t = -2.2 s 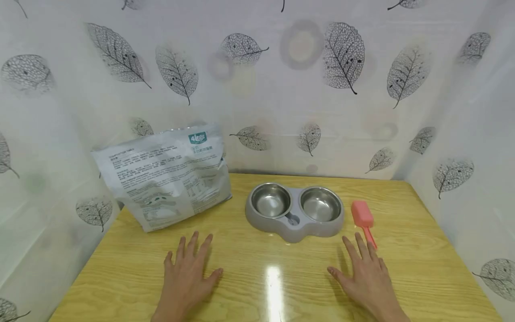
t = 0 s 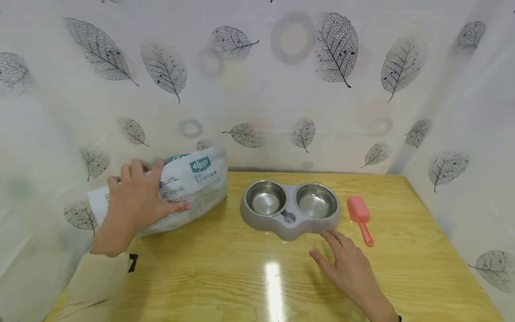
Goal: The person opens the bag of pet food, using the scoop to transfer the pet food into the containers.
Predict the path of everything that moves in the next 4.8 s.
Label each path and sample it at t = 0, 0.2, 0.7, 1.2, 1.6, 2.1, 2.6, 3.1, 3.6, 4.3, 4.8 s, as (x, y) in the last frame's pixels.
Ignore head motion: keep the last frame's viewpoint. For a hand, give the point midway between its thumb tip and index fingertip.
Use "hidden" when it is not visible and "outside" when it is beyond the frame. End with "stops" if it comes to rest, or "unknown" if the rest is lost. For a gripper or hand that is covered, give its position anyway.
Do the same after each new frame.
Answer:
teal and white pet food bag: (165, 191) (171, 201) (182, 212) (188, 210) (189, 209) (190, 207) (192, 210) stops
left hand: (177, 183) (183, 196) (197, 217) (204, 226) (209, 223) (216, 231) (224, 248) (219, 245) (217, 244) (216, 242) (214, 238)
right hand: (315, 242) (312, 241) (309, 247) (294, 252) (266, 251) (245, 234) (239, 238) (236, 239) (230, 239) (236, 244) (241, 247)

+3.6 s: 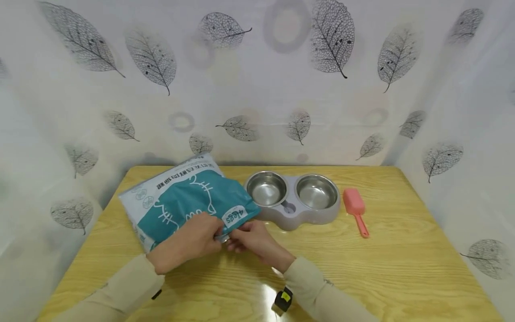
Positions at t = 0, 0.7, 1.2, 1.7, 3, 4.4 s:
left hand: (212, 241) (211, 240) (209, 235) (206, 243) (188, 180) unknown
right hand: (225, 235) (231, 240) (237, 244) (247, 233) (247, 239) (366, 229)

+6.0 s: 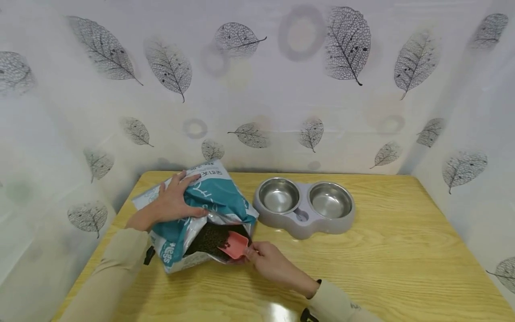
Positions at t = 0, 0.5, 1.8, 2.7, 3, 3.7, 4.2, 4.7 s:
pink plastic scoop: (236, 246) (233, 243) (290, 195) (287, 194) (292, 191) (280, 217) (267, 239) (243, 254)
right hand: (244, 256) (248, 257) (298, 206) (298, 206) (301, 204) (296, 228) (287, 247) (260, 263)

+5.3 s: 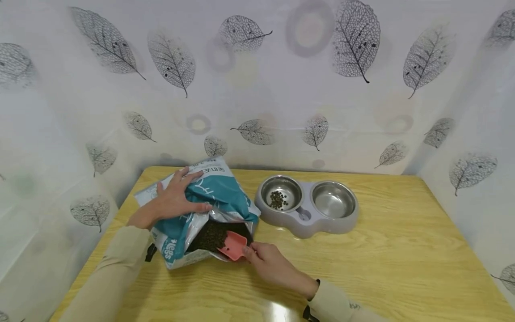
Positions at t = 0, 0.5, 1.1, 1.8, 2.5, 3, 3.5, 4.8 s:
pink plastic scoop: (235, 247) (234, 244) (234, 239) (247, 220) (293, 192) (294, 188) (292, 191) (247, 255)
right hand: (247, 257) (247, 257) (251, 255) (261, 238) (300, 205) (302, 203) (301, 206) (257, 261)

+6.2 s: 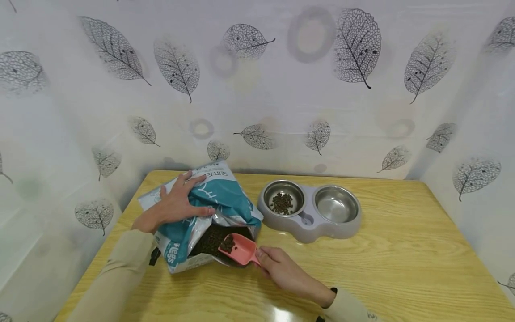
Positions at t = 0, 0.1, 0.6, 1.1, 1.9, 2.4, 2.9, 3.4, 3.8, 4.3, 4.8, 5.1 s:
pink plastic scoop: (240, 250) (239, 247) (241, 236) (264, 214) (295, 198) (297, 193) (297, 196) (284, 220) (265, 247) (250, 249) (243, 255) (239, 251)
right hand: (257, 261) (257, 259) (259, 255) (277, 232) (301, 212) (301, 210) (302, 211) (294, 234) (281, 259) (263, 260) (251, 263) (246, 261)

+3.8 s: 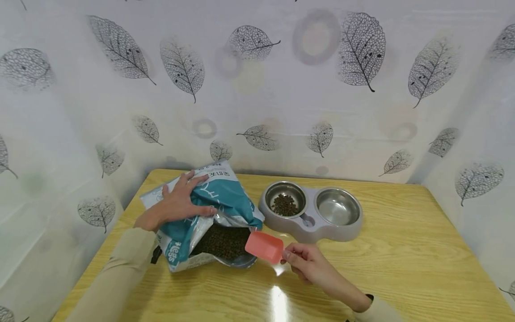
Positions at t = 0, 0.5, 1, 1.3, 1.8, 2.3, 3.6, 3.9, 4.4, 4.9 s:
pink plastic scoop: (267, 248) (252, 250) (245, 255) (240, 252) (240, 250) (241, 241) (296, 196) (295, 193) (296, 198) (288, 210)
right hand: (282, 260) (264, 261) (253, 263) (248, 261) (250, 262) (257, 258) (301, 210) (301, 209) (303, 215) (298, 222)

